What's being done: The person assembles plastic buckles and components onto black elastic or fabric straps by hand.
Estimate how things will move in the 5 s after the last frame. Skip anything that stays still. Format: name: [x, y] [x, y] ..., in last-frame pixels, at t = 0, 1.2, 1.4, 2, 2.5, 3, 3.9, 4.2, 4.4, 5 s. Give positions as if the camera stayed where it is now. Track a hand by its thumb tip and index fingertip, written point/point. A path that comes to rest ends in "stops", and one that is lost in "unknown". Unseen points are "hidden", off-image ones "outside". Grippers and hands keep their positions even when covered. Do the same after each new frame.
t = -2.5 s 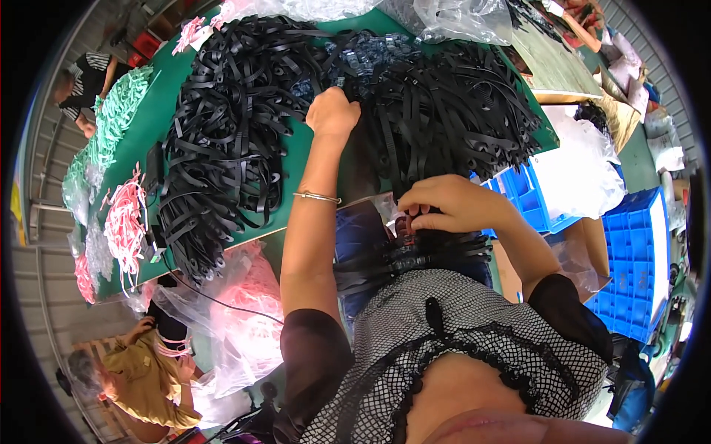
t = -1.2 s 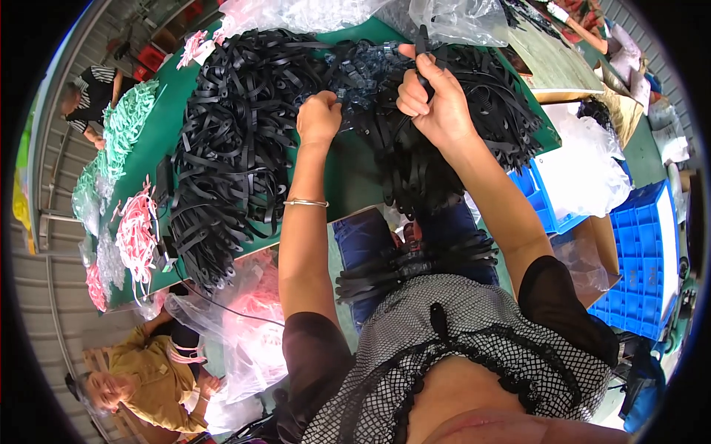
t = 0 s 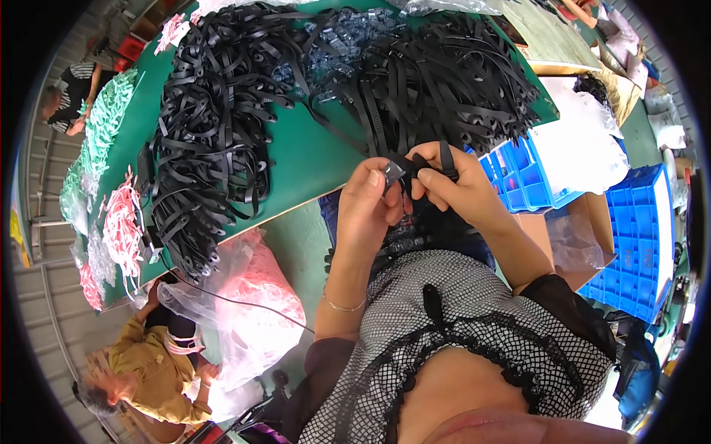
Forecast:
black strap: [442, 162] [428, 196] [427, 191] [400, 197] [375, 198] [354, 217] [374, 204] [373, 205] [375, 205] [376, 224]
translucent plastic buckle: [393, 172] [394, 195] [399, 196] [379, 203] [358, 218] [335, 234] hidden hidden hidden hidden
left hand: [375, 173]/[391, 166] [376, 191]/[398, 201] [394, 202]/[398, 198] [371, 207]/[377, 198] [348, 210]/[359, 207] [327, 236]/[334, 239] [356, 226]/[343, 218] [371, 232]/[360, 229] [376, 237]/[370, 239] [360, 239]/[367, 252]
right hand: [424, 171]/[407, 158] [410, 204]/[411, 185] [406, 202]/[415, 185] [396, 177]/[387, 186] [376, 211]/[366, 195] [348, 235]/[345, 221] [370, 193]/[374, 198] [369, 210]/[384, 216] [370, 214]/[387, 221] [365, 242]/[370, 227]

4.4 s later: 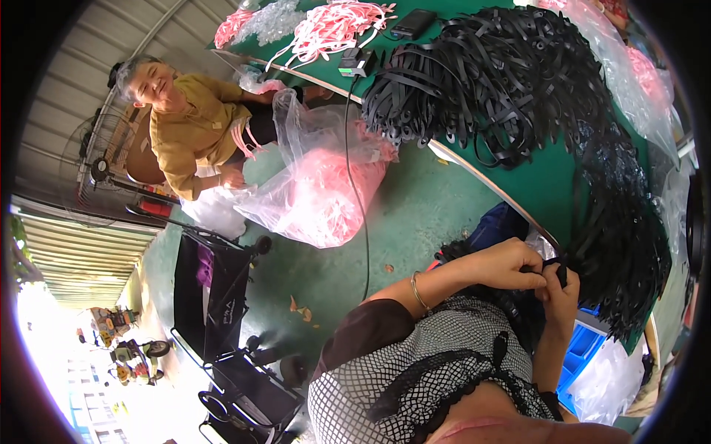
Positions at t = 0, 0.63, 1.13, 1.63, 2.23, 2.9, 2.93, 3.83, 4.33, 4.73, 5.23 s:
translucent plastic buckle: hidden hidden [541, 249] [536, 237] [546, 264] [541, 257] [541, 254] [555, 253] [544, 248] [542, 246] [537, 248]
left hand: [538, 286]/[529, 281] [539, 276]/[527, 286] [541, 258]/[533, 273] [536, 229]/[540, 232] [545, 277]/[545, 267] [540, 279]/[543, 277] [541, 276]/[543, 275] [551, 246]/[551, 256] [541, 233]/[538, 249] [534, 230]/[535, 246] [531, 229]/[535, 249]
right hand: [546, 269]/[544, 284] [538, 281]/[542, 276] [539, 274]/[547, 262] [546, 261]/[555, 251] [538, 280]/[534, 273] [532, 285]/[528, 276] [534, 283]/[529, 273] [564, 263]/[561, 250] [552, 256]/[552, 244] [539, 259]/[544, 249] [539, 268]/[547, 253]

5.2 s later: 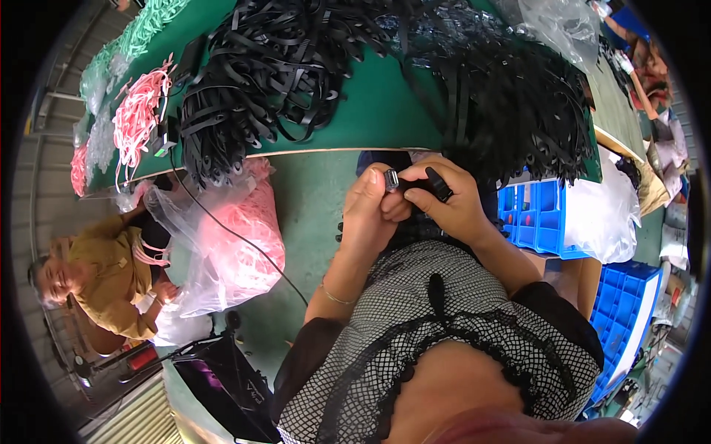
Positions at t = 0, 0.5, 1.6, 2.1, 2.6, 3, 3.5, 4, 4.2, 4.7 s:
black strap: [431, 183] [427, 180] [419, 185] [426, 190] [429, 189] [426, 191] [429, 183] [449, 197] [427, 215] [442, 208]
translucent plastic buckle: [391, 180] [405, 181] [392, 189] [398, 178] [403, 200] [406, 195] [406, 192] [412, 208] [414, 216] [422, 208]
left hand: [367, 170]/[391, 181] [396, 173]/[401, 181] [387, 178]/[390, 175] [391, 183]/[392, 182] [392, 207]/[387, 205] [406, 198]/[405, 199] [405, 199]/[402, 195] [418, 216]/[414, 219] [406, 212]/[408, 221] [414, 204]/[415, 214]
right hand: [411, 195]/[408, 174] [408, 188]/[414, 171] [403, 200]/[401, 178] [406, 207]/[407, 182] [406, 213]/[406, 191] [409, 207]/[407, 185] [414, 187]/[417, 183] [421, 208]/[433, 222] [433, 212]/[440, 226] [433, 217]/[438, 214]

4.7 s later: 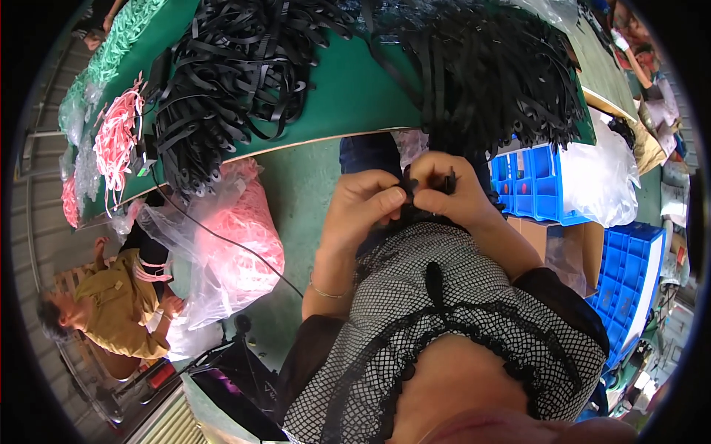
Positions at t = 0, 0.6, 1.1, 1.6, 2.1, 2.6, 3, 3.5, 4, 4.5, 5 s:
black strap: [428, 189] [437, 184] [464, 205] [482, 205] [450, 216] hidden hidden hidden hidden hidden hidden
translucent plastic buckle: [407, 191] [426, 202] [441, 211] [457, 211] [428, 214] hidden hidden hidden hidden hidden hidden
black strap: hidden hidden hidden hidden hidden [488, 152] [481, 113] [509, 106] [500, 157] [469, 141] [472, 157]
translucent plastic buckle: hidden hidden hidden hidden hidden hidden hidden hidden [375, 47] [427, 133] [436, 145]
left hand: [398, 188]/[401, 198] [411, 187]/[416, 193] [436, 211]/[439, 217] [446, 209]/[456, 210] [374, 234]/[382, 223] [374, 56]/[367, 45] [400, 54]/[398, 51] [392, 44]/[392, 34] [376, 57]/[369, 47] [413, 115]/[425, 122] [414, 127]/[440, 142]
right hand: [419, 200]/[425, 195] [423, 201]/[419, 176] [453, 220]/[452, 197] [472, 221]/[474, 199] [480, 226]/[480, 212] [464, 160]/[462, 168] [467, 91]/[449, 93] [504, 89]/[483, 87] [490, 141]/[471, 140] [462, 140]/[455, 131] [453, 152]/[450, 148]

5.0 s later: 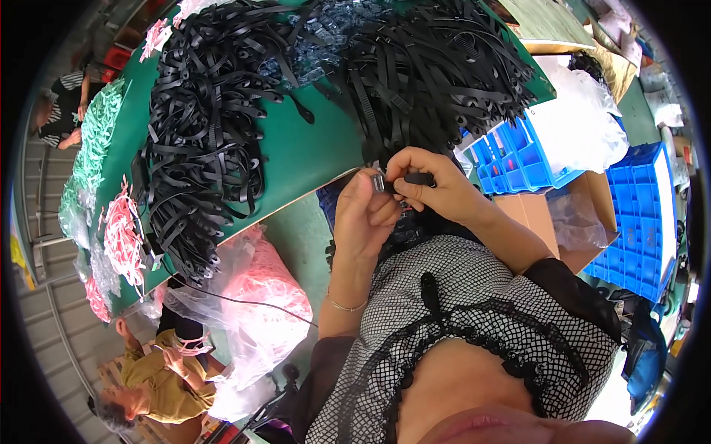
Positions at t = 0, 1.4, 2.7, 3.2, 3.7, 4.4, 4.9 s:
black strap: [416, 180] [401, 185] [401, 202] [418, 199] [406, 200] [391, 218] [396, 204]
translucent plastic buckle: [378, 182] [385, 187] hidden hidden hidden [346, 204] [379, 204]
left hand: [352, 174]/[381, 178] [378, 194]/[381, 185] [381, 214]/[382, 212] [370, 231]/[380, 232] [368, 213]/[375, 215] [327, 202]/[336, 194] [382, 203]/[383, 193]
right hand: [395, 183]/[393, 179] [400, 176]/[395, 186] [389, 207]/[395, 207] [396, 223]/[408, 237] [391, 207]/[393, 209] [384, 231]/[382, 222] [396, 210]/[386, 192]

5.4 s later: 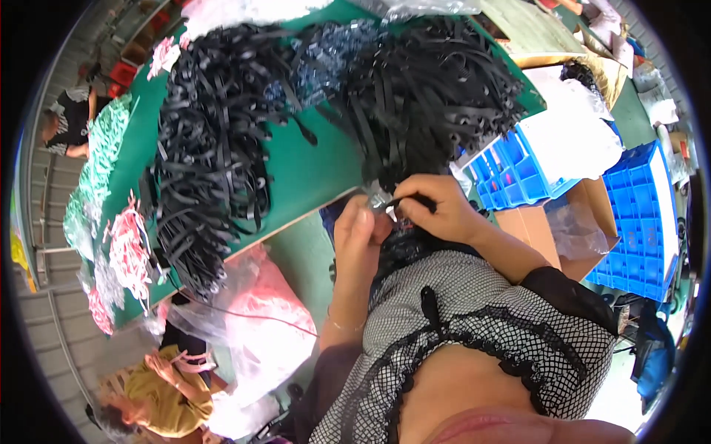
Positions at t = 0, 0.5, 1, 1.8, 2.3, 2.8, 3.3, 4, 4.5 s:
black strap: [414, 200] [405, 210] [402, 211] [393, 210] [392, 218] [404, 210] [399, 218] [413, 223] [414, 248]
translucent plastic buckle: [377, 201] [369, 206] [375, 202] [383, 212] [383, 220] hidden hidden hidden hidden
left hand: [368, 208]/[381, 210] [346, 203]/[369, 222] [358, 204]/[379, 219] [374, 216]/[380, 206] [373, 220]/[378, 223] [381, 217]/[375, 216] [399, 229]/[390, 216] [419, 235]/[416, 238] [419, 251]/[418, 260]
right hand: [403, 203]/[398, 197] [398, 207]/[395, 196] [397, 207]/[390, 199] [402, 208]/[394, 204] [394, 225]/[386, 214] [391, 227]/[386, 212] [405, 228]/[411, 226] [420, 227]/[428, 231] [421, 246]/[433, 256]

